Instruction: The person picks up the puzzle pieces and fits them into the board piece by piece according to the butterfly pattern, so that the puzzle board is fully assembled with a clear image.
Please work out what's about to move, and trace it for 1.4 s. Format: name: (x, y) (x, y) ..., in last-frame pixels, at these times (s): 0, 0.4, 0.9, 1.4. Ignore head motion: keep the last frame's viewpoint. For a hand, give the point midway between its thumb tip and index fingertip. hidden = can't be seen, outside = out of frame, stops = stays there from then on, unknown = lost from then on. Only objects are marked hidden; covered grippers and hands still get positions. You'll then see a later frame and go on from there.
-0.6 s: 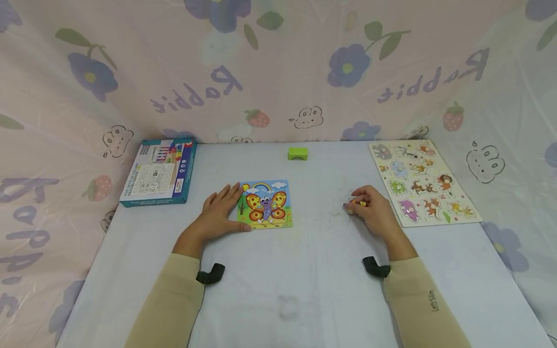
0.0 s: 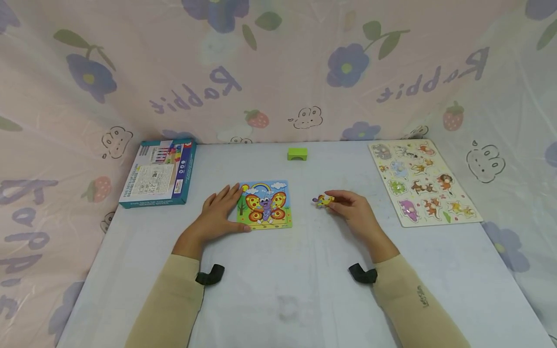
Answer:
small colorful butterfly puzzle piece: (324, 200) (309, 204) (288, 201) (276, 198)
right hand: (331, 200) (317, 201) (298, 198) (285, 196)

